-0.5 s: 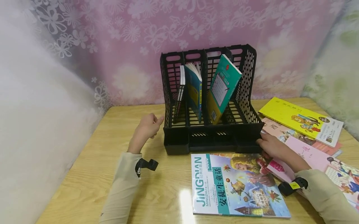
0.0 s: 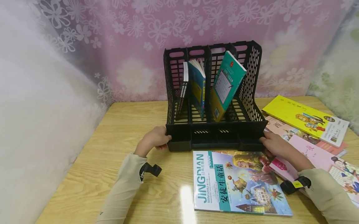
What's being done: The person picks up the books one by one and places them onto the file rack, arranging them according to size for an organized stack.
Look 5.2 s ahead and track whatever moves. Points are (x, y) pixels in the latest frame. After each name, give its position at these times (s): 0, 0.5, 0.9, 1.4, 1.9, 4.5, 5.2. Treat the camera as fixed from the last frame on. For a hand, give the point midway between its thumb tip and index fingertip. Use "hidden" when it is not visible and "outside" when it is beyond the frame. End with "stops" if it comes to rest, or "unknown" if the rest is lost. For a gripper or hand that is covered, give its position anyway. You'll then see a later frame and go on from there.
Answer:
teal and white JINGDIAN fairy tale book: (240, 182) (240, 182) (239, 180) (240, 178) (244, 172) hidden (253, 78)
right hand: (262, 139) (256, 141) (228, 198) (218, 200) (232, 180) unknown

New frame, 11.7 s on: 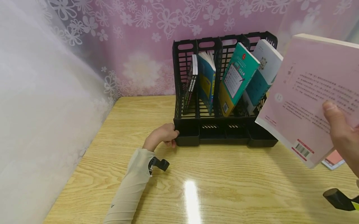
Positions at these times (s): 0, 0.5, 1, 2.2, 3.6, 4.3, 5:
pink book: (314, 100) (314, 93) (313, 86) (306, 59) (290, 56) (265, 71) (261, 75)

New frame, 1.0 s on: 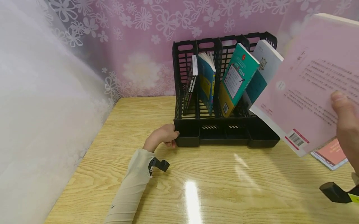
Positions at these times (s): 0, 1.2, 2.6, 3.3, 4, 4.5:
pink book: (313, 86) (305, 59) (289, 56) (265, 71) (261, 76) (265, 77)
right hand: (337, 85) (312, 62) (292, 57) (268, 66) (257, 97) (258, 105)

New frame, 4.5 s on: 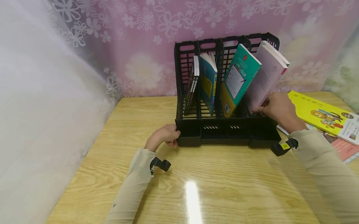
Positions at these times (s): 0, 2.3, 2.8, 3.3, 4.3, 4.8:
yellow book: (324, 116) hidden hidden hidden (315, 82) (312, 81)

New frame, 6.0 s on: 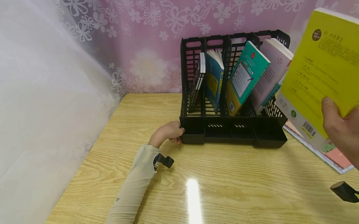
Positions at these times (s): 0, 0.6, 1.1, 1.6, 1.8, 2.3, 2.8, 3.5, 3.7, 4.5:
yellow book: (320, 78) (298, 68) (267, 59) (256, 59) (251, 61) (244, 70) (237, 72) (246, 74) stops
right hand: (328, 84) (300, 80) (262, 71) (254, 63) (250, 65) (244, 74) (237, 80) (237, 108) (237, 109) (250, 102)

